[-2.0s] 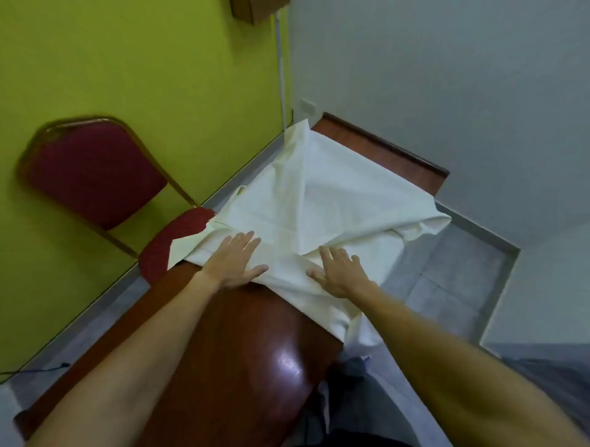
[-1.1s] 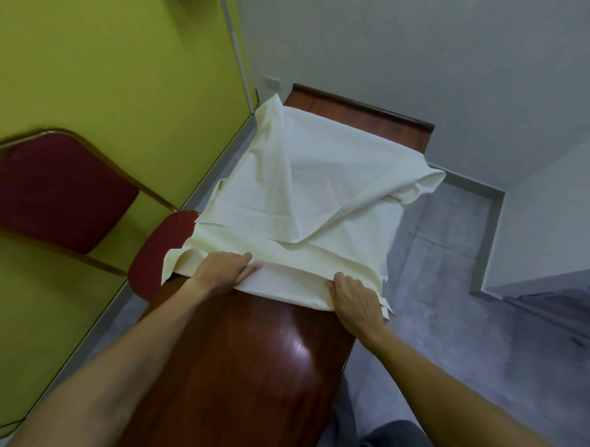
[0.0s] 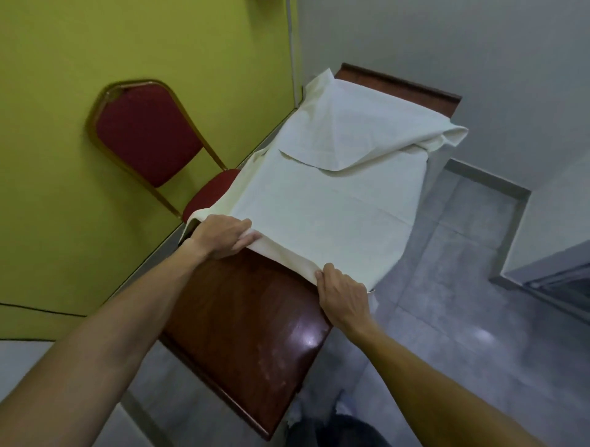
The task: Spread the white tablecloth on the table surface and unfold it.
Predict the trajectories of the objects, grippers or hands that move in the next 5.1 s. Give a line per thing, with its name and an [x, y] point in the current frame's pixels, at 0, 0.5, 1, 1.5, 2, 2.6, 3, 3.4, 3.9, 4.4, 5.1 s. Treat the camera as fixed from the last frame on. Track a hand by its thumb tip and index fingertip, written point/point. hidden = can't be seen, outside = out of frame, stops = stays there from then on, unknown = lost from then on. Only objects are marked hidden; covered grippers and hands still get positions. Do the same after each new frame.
white tablecloth: [336, 182] [292, 207] [266, 228] [250, 244] [245, 253] [256, 250] [261, 248] [256, 249] [246, 252] [264, 247] [259, 242]
left hand: [259, 233]/[239, 233] [209, 275]/[198, 270] [182, 315]/[176, 308] [162, 344]/[157, 335] [154, 357]/[143, 348] [176, 295]/[178, 278] [204, 258]/[199, 234] [201, 255]/[192, 236] [182, 279]/[175, 254] [204, 228]/[193, 214] [189, 226]/[189, 233]
right hand: [321, 270]/[330, 284] [271, 310]/[279, 324] [235, 356]/[243, 372] [220, 389]/[226, 406] [208, 415]/[214, 426] [250, 354]/[265, 351] [309, 326]/[337, 328] [313, 335]/[334, 334] [295, 364]/[317, 362] [320, 305]/[349, 316] [325, 315]/[331, 318]

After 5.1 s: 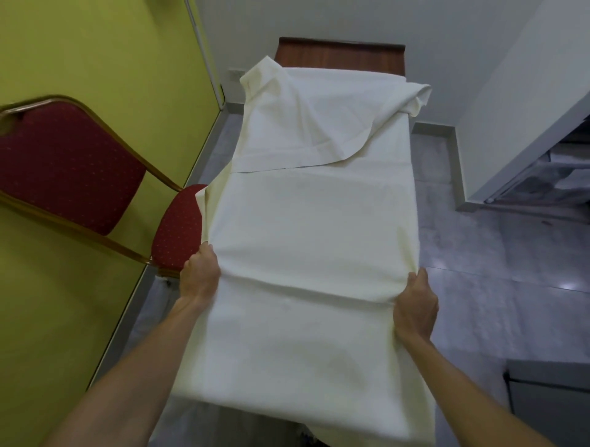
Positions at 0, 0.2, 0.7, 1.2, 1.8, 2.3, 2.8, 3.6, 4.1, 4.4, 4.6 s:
white tablecloth: [318, 229] [318, 238] [319, 247] [317, 243] [314, 230] [312, 240] [312, 238] [314, 236] [304, 227] stops
left hand: [206, 250]/[207, 259] [199, 265]/[202, 273] [189, 317]/[190, 323] [206, 292]/[186, 277] [205, 252]/[207, 260] [191, 284]/[193, 293] [229, 287]/[207, 265] [271, 272]/[253, 243] [279, 272]/[249, 247] [306, 294]/[265, 273] [339, 309]/[287, 297]
right hand: [417, 278]/[419, 279] [421, 292]/[420, 293] [423, 345]/[420, 349] [413, 308]/[441, 304] [413, 273]/[423, 273] [420, 315]/[433, 309] [388, 307]/[412, 286] [359, 289]/[376, 262] [373, 269]/[387, 242] [396, 260]/[400, 230] [416, 253]/[410, 220]

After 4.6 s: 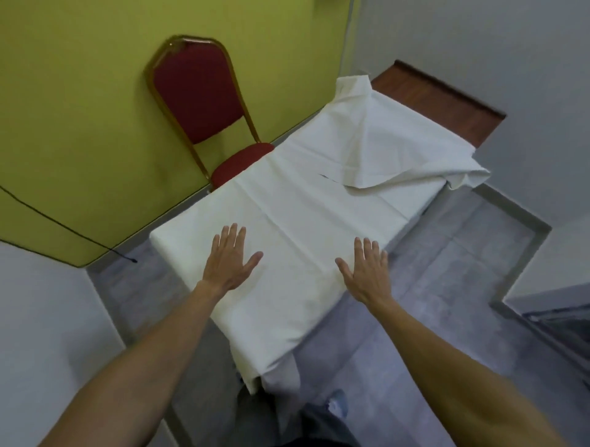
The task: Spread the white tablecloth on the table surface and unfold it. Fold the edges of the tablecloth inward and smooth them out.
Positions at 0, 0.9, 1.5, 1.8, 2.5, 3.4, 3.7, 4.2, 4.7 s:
white tablecloth: [304, 207] [304, 207] [304, 207] [304, 207] [327, 210] [370, 172] [392, 161] [383, 162] [362, 170]
left hand: [259, 252]/[240, 229] [309, 234]/[281, 227] [378, 184]/[344, 186] [389, 172]/[353, 172] [355, 171]/[356, 175] [396, 78]/[387, 82] [416, 68]/[403, 72] [416, 79]/[405, 76] [402, 89]/[376, 92]
right hand: [340, 259]/[360, 240] [361, 200]/[366, 182] [416, 160]/[407, 142] [429, 166]/[416, 148] [427, 152]/[430, 158] [463, 109]/[470, 114] [469, 103]/[478, 109] [470, 112]/[476, 113] [430, 85]/[422, 82]

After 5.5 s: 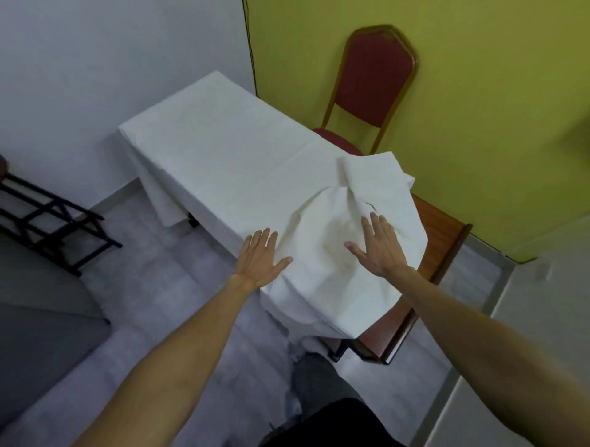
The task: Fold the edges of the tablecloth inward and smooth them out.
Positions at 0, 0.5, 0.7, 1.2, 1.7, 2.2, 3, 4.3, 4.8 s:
white tablecloth: [277, 189] [277, 189] [277, 189] [293, 200] [302, 200] [326, 205] [322, 211] [359, 209] [334, 199]
left hand: [290, 256]/[273, 233] [315, 272]/[287, 252] [339, 263]/[312, 251] [361, 262]/[338, 258] [352, 264]/[346, 266] [388, 298]/[385, 305] [358, 293]/[328, 299] [424, 363]/[426, 381] [388, 313]/[364, 333]
right hand: [347, 240]/[367, 218] [370, 225]/[381, 203] [377, 207]/[384, 188] [374, 206]/[369, 184] [384, 191]/[380, 181] [434, 216]/[427, 200] [414, 207]/[419, 187] [484, 208]/[483, 203] [440, 212]/[436, 194]

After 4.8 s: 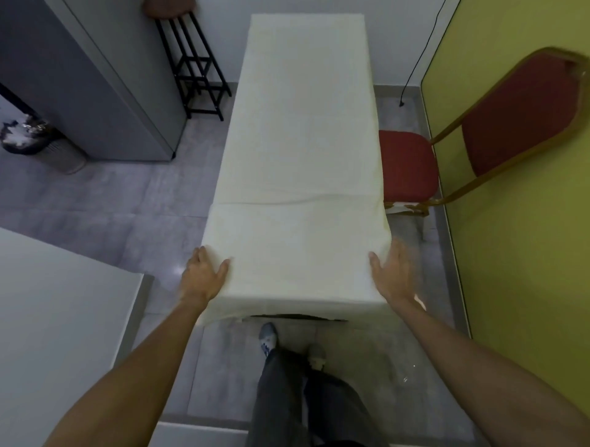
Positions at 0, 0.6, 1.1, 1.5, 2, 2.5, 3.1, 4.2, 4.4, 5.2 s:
left hand: [227, 261]/[201, 254] [202, 250]/[203, 263] [195, 276]/[198, 280] [221, 262]/[196, 264] [238, 262]/[204, 260] [243, 260]/[214, 247] [257, 265]/[230, 243] [242, 259]/[218, 239] [247, 262]/[223, 240] [240, 263]/[219, 238]
right hand: [373, 254]/[395, 241] [372, 244]/[382, 237] [383, 244]/[383, 252] [360, 246]/[383, 238] [362, 244]/[391, 232] [352, 240]/[375, 224] [343, 255]/[360, 231] [337, 257]/[357, 231] [342, 257]/[360, 231] [327, 255]/[344, 229]

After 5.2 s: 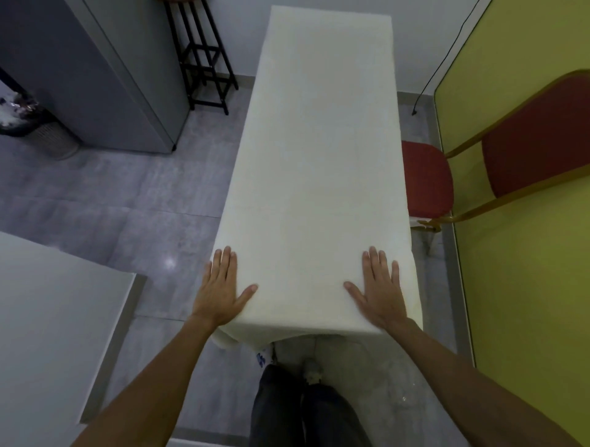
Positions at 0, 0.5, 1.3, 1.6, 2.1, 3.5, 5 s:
left hand: [254, 285]/[230, 254] [253, 292]/[230, 262] [249, 280]/[226, 251] [301, 270]/[288, 241] [290, 205]/[282, 186] [316, 118]/[309, 103] [278, 211]/[271, 190]
right hand: [349, 281]/[368, 253] [356, 289]/[377, 262] [383, 273]/[414, 258] [349, 270]/[365, 246] [307, 208]/[319, 193] [320, 115]/[327, 102] [374, 194]/[389, 185]

